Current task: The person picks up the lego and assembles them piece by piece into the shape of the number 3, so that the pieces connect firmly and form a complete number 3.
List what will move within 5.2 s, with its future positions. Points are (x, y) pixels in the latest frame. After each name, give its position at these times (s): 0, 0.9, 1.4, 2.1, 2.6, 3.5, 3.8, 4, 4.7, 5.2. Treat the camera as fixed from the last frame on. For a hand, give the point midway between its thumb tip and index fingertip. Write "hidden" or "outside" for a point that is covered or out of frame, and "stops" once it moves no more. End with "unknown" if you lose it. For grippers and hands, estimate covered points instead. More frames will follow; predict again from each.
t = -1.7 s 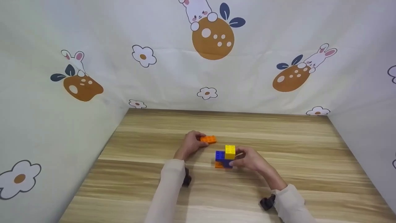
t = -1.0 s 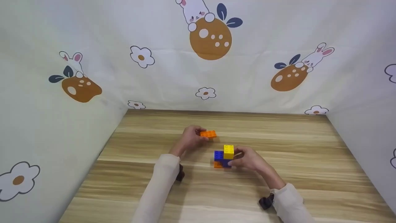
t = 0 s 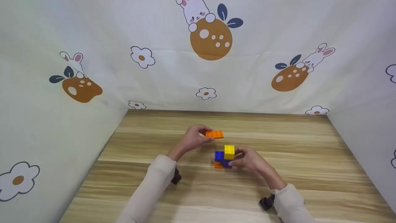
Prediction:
flat orange lego plate: (214, 134) (222, 141) (223, 145) stops
left hand: (211, 137) (219, 144) (221, 147) (222, 149) (223, 149) (223, 150) (223, 150) (222, 151) (222, 150) (218, 149)

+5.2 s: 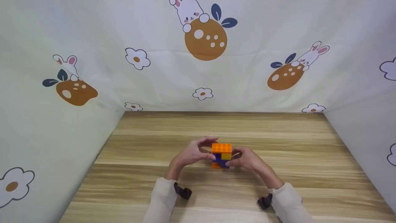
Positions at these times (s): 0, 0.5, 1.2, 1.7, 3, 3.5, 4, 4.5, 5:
flat orange lego plate: (222, 147) (221, 148) (221, 148) (222, 143) (222, 135) stops
blue, yellow and orange lego stack: (222, 160) (222, 160) (222, 160) (222, 157) (224, 152) stops
left hand: (215, 149) (214, 156) (212, 158) (213, 155) (213, 148) (214, 152) stops
right hand: (224, 161) (224, 161) (225, 161) (224, 158) (227, 152) stops

